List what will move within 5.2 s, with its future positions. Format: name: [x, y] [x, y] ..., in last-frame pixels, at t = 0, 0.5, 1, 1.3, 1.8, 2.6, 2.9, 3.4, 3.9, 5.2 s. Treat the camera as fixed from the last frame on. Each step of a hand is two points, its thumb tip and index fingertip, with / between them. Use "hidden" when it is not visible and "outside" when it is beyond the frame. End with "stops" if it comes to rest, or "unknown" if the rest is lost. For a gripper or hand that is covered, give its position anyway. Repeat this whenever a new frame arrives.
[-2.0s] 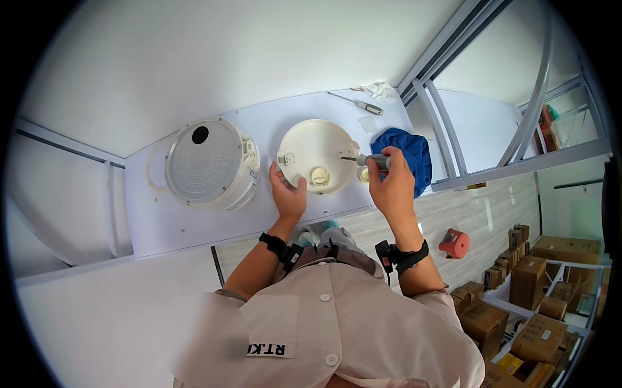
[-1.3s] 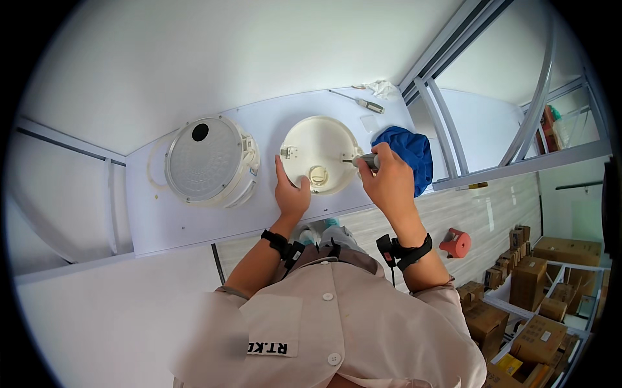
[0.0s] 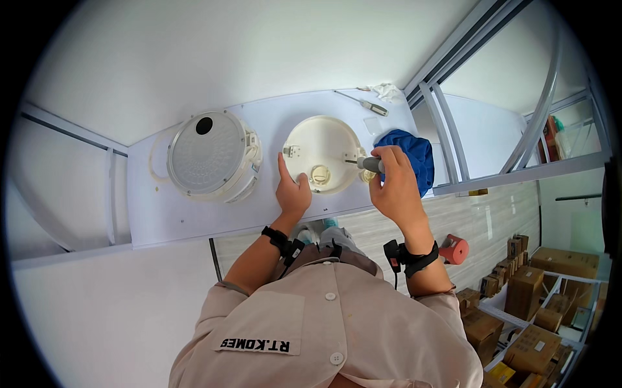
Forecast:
large grey-handled screwdriver: [368, 164] [371, 163] [369, 162] [370, 162] [377, 159] [384, 202] [384, 202] [384, 202] hidden [385, 166]
right hand: [370, 166]/[377, 149] [375, 172]/[380, 150] [366, 169]/[379, 151] [375, 166]/[382, 148] [380, 164]/[390, 148] [344, 177]/[354, 175] [343, 168]/[352, 169] [346, 168]/[351, 165] [345, 164]/[352, 166] [381, 162]/[395, 146]

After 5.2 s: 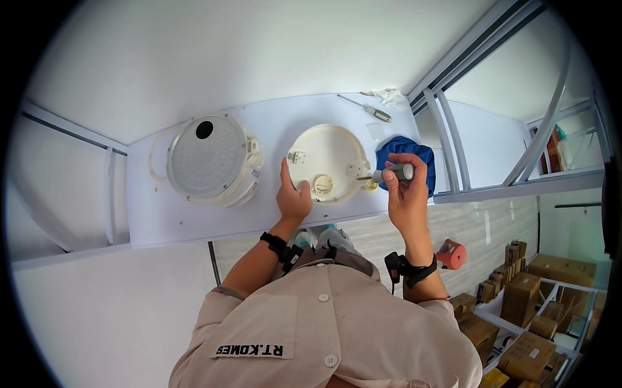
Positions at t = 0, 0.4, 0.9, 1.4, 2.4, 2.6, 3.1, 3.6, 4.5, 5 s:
large grey-handled screwdriver: [388, 176] [378, 174] [378, 173] [380, 166] [369, 167] [369, 166] [371, 165] stops
right hand: [384, 171]/[399, 156] [375, 175]/[391, 163] [375, 173]/[390, 163] [376, 159]/[399, 163] [377, 171]/[382, 149] [369, 172]/[383, 154] [379, 171]/[380, 151] [378, 164]/[384, 143] [378, 167]/[384, 149] [374, 162]/[383, 145]

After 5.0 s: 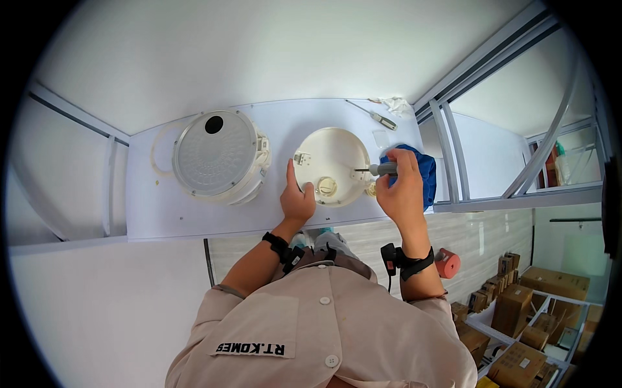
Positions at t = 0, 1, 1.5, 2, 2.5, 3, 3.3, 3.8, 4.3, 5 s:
round cream plastic lid: [331, 166] [333, 166] [332, 166] [332, 166] [332, 167] [332, 168] [333, 165] [320, 156] [316, 151] [347, 148]
large grey-handled screwdriver: [379, 169] [370, 189] [360, 187] [361, 186] [360, 188] [384, 182] [414, 194] [422, 197] [431, 186] [443, 189]
left hand: [308, 183]/[289, 160] [310, 183]/[288, 159] [318, 187]/[289, 159] [314, 188]/[290, 159] [315, 188]/[290, 159] [312, 186]/[290, 159] [305, 182]/[287, 159] [296, 174]/[286, 167] [306, 176]/[285, 167] [320, 163]/[313, 156]
right hand: [380, 168]/[390, 152] [382, 181]/[388, 175] [371, 179]/[378, 174] [373, 175]/[381, 173] [374, 179]/[379, 177] [395, 173]/[409, 167] [434, 177]/[443, 174] [437, 183]/[446, 180] [441, 174]/[449, 168] [450, 177]/[457, 173]

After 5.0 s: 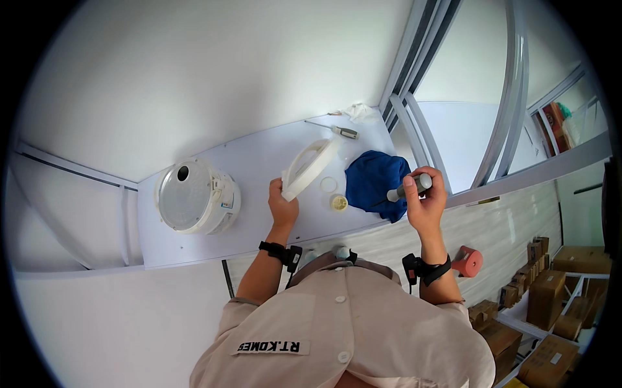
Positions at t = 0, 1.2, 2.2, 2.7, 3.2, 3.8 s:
round cream plastic lid: [309, 168] [265, 150] [270, 157] stops
large grey-handled screwdriver: [400, 192] [396, 191] [395, 196] [391, 196] [380, 217] [255, 228]
left hand: [290, 186]/[283, 180] [269, 174]/[250, 174] [267, 175]/[253, 183] [276, 197]/[264, 192] [218, 229]/[214, 228] [210, 219]/[208, 217]
right hand: [405, 178]/[415, 171] [400, 177]/[408, 169] [401, 182]/[409, 173] [393, 179]/[402, 169] [373, 197]/[377, 188] [265, 233]/[284, 195]

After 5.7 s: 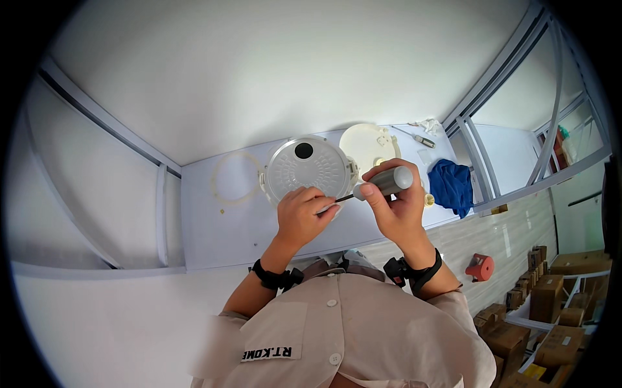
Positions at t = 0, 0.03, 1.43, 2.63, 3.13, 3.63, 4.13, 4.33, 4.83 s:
large grey-handled screwdriver: [370, 188] [370, 187] [347, 178] [350, 187] stops
right hand: [359, 188]/[380, 165] [356, 189]/[379, 165] [335, 180]/[341, 146] [343, 188]/[343, 170] [350, 186]/[347, 162] [342, 194]/[340, 178] [354, 182]/[353, 155] [350, 185]/[352, 158] [348, 185]/[350, 159]

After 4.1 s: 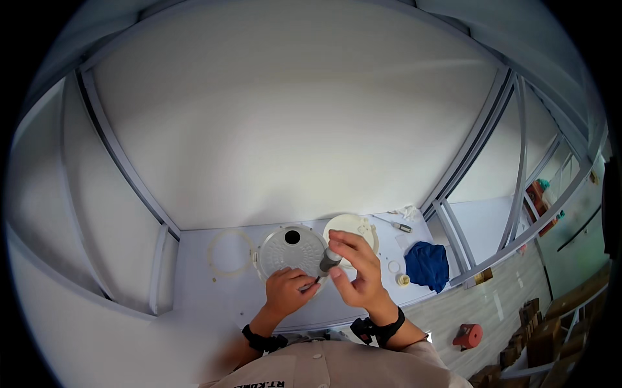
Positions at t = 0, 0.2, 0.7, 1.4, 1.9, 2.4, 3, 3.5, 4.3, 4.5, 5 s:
large grey-handled screwdriver: [328, 264] [328, 263] [327, 266] [324, 266] [330, 261] [330, 262] [327, 265] [331, 270] [336, 259] [339, 262] [369, 257]
right hand: [330, 265]/[329, 243] [327, 267]/[329, 245] [325, 266]/[327, 246] [322, 271]/[322, 247] [326, 267]/[336, 234] [321, 271]/[338, 229] [326, 268]/[342, 227] [330, 276]/[348, 230] [334, 263]/[361, 221] [337, 266]/[365, 222] [369, 257]/[416, 225]

